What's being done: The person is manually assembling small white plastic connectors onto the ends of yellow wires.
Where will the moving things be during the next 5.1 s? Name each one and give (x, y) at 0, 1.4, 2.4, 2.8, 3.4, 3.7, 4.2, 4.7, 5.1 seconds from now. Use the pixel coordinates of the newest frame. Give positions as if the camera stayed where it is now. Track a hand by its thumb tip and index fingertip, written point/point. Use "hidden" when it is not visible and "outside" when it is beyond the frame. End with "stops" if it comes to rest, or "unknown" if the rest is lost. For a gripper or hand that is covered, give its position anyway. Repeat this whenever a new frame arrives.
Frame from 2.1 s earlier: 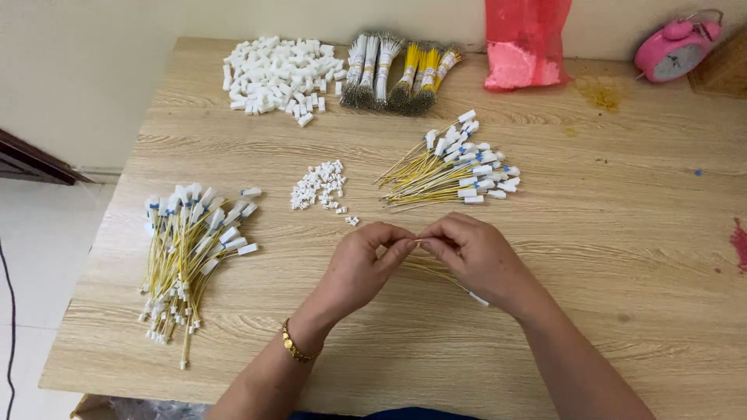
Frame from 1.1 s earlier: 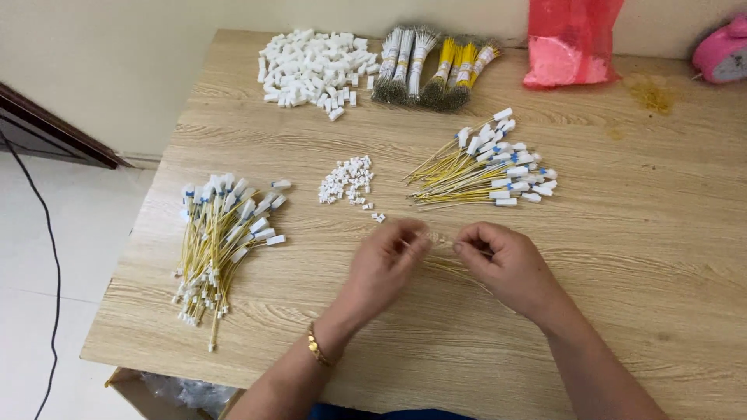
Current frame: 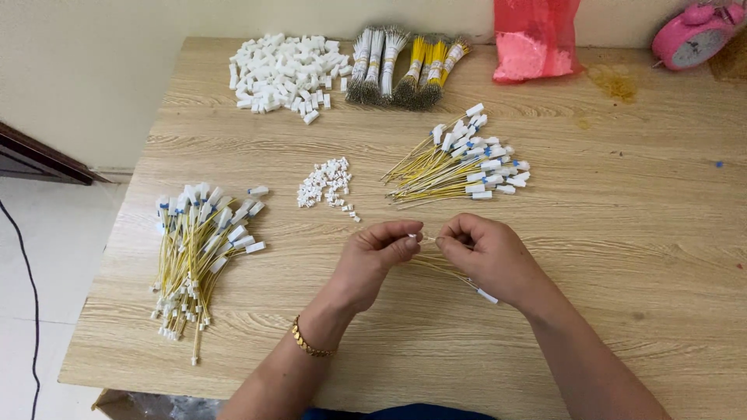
yellow wire with white cap: (432, 239) (434, 243) (432, 243) (436, 243) (472, 255) (472, 255) (472, 255) hidden hidden
yellow wire with white cap: (444, 198) (444, 198) (444, 198) (444, 198) (443, 195) (472, 226) (466, 222) (429, 225) (427, 229)
left hand: (413, 243)/(419, 228) (415, 246)/(420, 240) (414, 246)/(419, 239) (415, 247)/(420, 243) (393, 254)/(395, 242) (475, 241)/(471, 206) (419, 234)/(420, 233) (405, 230)/(417, 223) (403, 229)/(413, 227)
right hand: (440, 242)/(441, 248) (436, 243)/(439, 250) (430, 245)/(434, 249) (428, 246)/(430, 250) (476, 199)/(482, 184) (495, 215)/(495, 217) (520, 201)/(525, 194) (443, 229)/(442, 228) (437, 234)/(434, 233)

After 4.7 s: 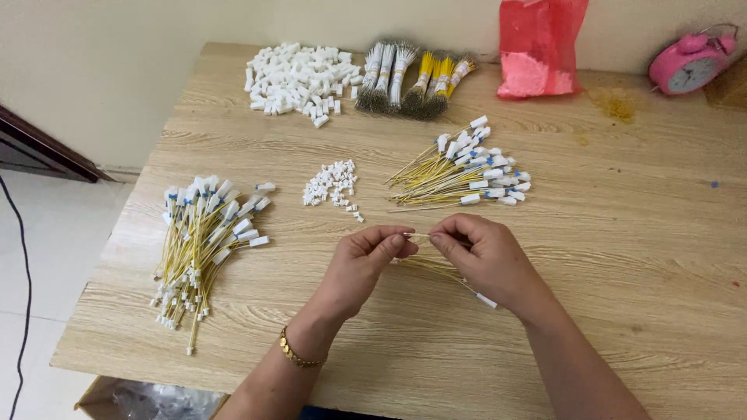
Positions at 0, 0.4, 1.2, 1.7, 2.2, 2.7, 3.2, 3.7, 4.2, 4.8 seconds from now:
yellow wire with white cap: (423, 236) (421, 239) (417, 240) (421, 245) (437, 236) (431, 239) (425, 241) (427, 244) (427, 246) (444, 258)
small white plastic connector: hidden hidden (359, 221) (359, 221) (359, 219) (385, 229) (413, 241) (416, 244) (419, 246) hidden
left hand: (399, 239)/(411, 233) (397, 238)/(407, 237) (405, 242)/(409, 236) (409, 249)/(412, 245) (362, 222)/(359, 214) (386, 235)/(388, 230) (405, 243)/(412, 238) (405, 247)/(414, 240) (410, 248)/(417, 242) (398, 257)/(401, 251)
right hand: (436, 239)/(435, 238) (429, 244)/(427, 244) (427, 243)/(427, 242) (429, 252)/(429, 252) (439, 240)/(442, 246) (437, 241)/(440, 250) (434, 245)/(436, 250) (434, 245)/(438, 252) (430, 247)/(435, 254) (471, 207)/(471, 193)

